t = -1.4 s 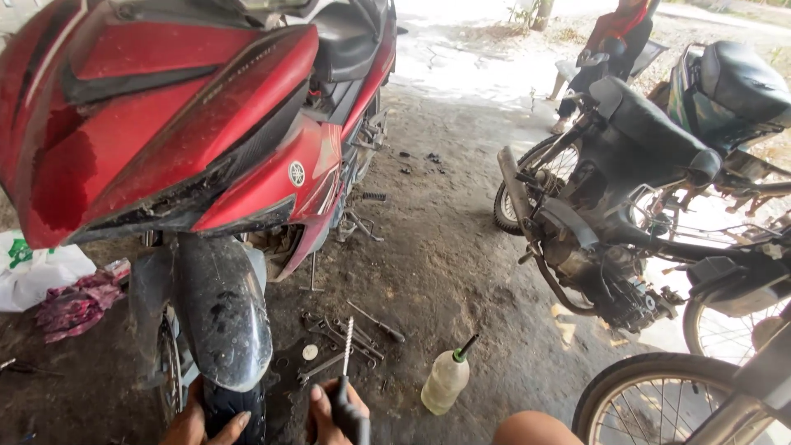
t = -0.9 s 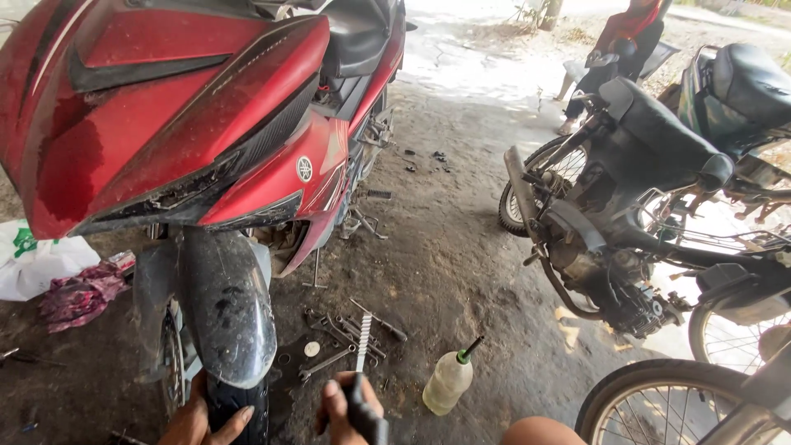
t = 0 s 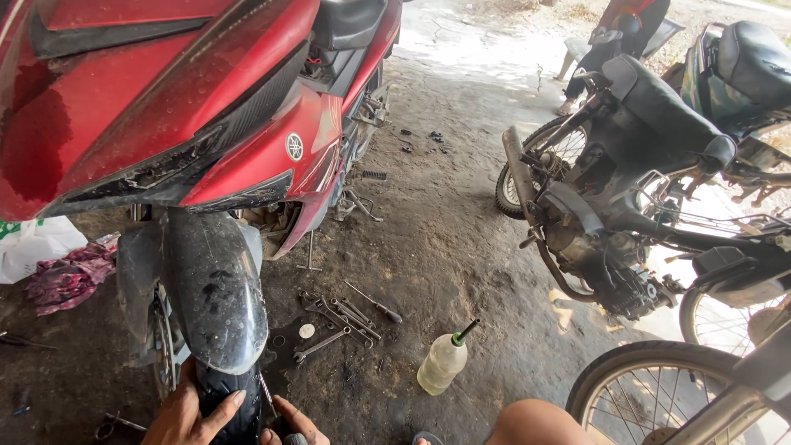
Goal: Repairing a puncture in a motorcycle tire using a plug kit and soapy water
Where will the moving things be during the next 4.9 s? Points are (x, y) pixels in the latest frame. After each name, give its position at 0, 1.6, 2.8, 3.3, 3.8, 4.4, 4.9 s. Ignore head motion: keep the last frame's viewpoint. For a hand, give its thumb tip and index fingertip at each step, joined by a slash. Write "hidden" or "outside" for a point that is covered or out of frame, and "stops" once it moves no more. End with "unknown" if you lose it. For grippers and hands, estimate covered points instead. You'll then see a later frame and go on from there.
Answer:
tire reamer tool with black T-handle: (283, 428) outside outside outside outside outside outside
left hand: (235, 399)/(211, 346) (212, 420)/(184, 370) (241, 417)/(213, 347) (240, 416)/(219, 354) (237, 414)/(209, 350) (238, 413)/(211, 351) (239, 414)/(218, 359)
right hand: (266, 429)/(277, 401) outside/(264, 444) outside/(275, 435) outside/(270, 435) outside/(270, 435) outside/(274, 434) outside/(277, 433)

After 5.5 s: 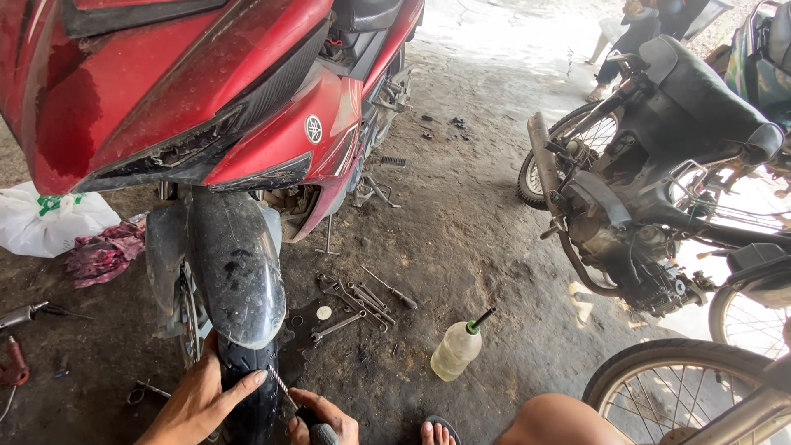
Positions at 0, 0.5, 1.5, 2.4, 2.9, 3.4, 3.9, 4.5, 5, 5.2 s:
tire reamer tool with black T-handle: (305, 418) (308, 415) (310, 414) (315, 405) (307, 414) (301, 415) (294, 426) stops
left hand: (257, 376)/(235, 328) (257, 375)/(236, 320) (256, 382)/(243, 316) (264, 375)/(229, 301) (271, 373)/(226, 303) (270, 374)/(234, 307) (256, 403)/(236, 310) (262, 397)/(243, 316) (263, 399)/(246, 321) (264, 397)/(248, 324)
right hand: (299, 421)/(292, 397) (303, 423)/(296, 396) (302, 421)/(298, 395) (301, 407)/(298, 384) (298, 424)/(292, 391) (291, 422)/(286, 396) (295, 435)/(283, 399) (292, 443)/(279, 398) outside/(278, 402) (282, 438)/(274, 407)

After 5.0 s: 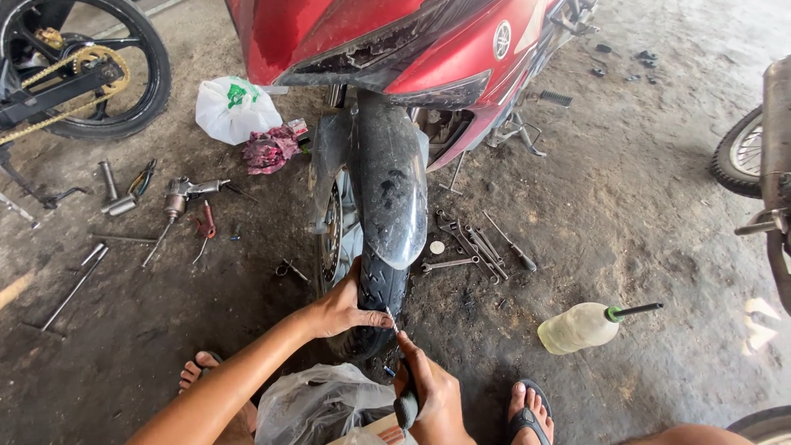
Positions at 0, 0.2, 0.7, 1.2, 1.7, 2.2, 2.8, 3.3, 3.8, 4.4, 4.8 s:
tire reamer tool with black T-handle: (407, 370) (410, 369) (401, 372) (410, 376) (384, 391) (350, 431) (353, 433) (351, 437) (354, 434) (356, 428) (380, 398)
left hand: (390, 329)/(383, 253) (391, 329)/(384, 257) (390, 330)/(384, 253) (382, 337)/(382, 249) (383, 316)/(373, 253) (369, 335)/(359, 258) (364, 338)/(356, 260) (377, 333)/(353, 250) (380, 321)/(372, 253) (384, 317)/(378, 250) (381, 323)/(359, 236)
right hand: (402, 378)/(401, 337) (400, 370)/(396, 340) (399, 388)/(396, 345) (400, 373)/(407, 344) (372, 394)/(369, 371) (354, 428)/(360, 425) (357, 432)/(369, 427) (356, 436)/(368, 426) (360, 435)/(368, 422) (364, 424)/(369, 416) (381, 405)/(390, 397)

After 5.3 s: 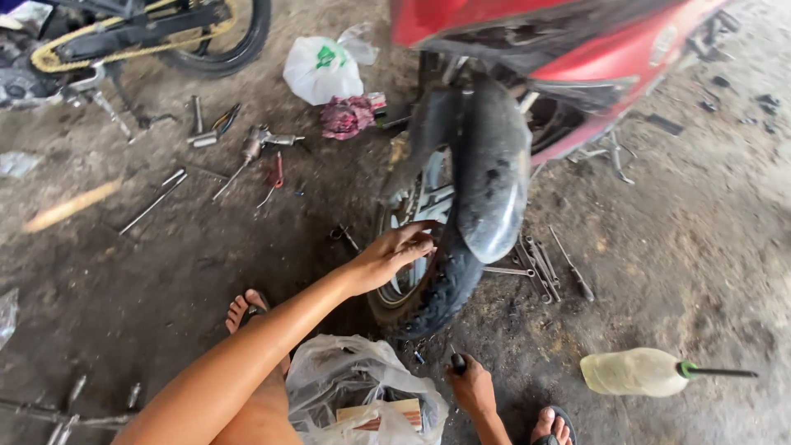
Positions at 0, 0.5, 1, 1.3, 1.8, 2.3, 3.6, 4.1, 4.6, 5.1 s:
tire reamer tool with black T-handle: (459, 363) (412, 356) (412, 356) (412, 356) (412, 356) (412, 356) (412, 356) hidden hidden hidden
motorcycle front wheel with black tire: (426, 262) (409, 246) (445, 227) (442, 225) (452, 226) (460, 237) stops
left hand: (430, 246)/(442, 228) (373, 254)/(379, 247) (336, 224)/(348, 224) (355, 248)/(364, 249) (413, 272)/(419, 270) (425, 284)/(428, 289) (440, 285)/(440, 291) (429, 287)/(433, 290) (421, 280)/(422, 283) (426, 280)/(426, 285)
right hand: (451, 373)/(458, 360) (465, 316)/(467, 300) (450, 306)/(514, 292) (455, 307)/(516, 290) (439, 325)/(500, 313) (425, 340)/(480, 333) (464, 340)/(496, 321) (448, 349)/(474, 331) (425, 355)/(449, 348) (437, 352)/(471, 332)

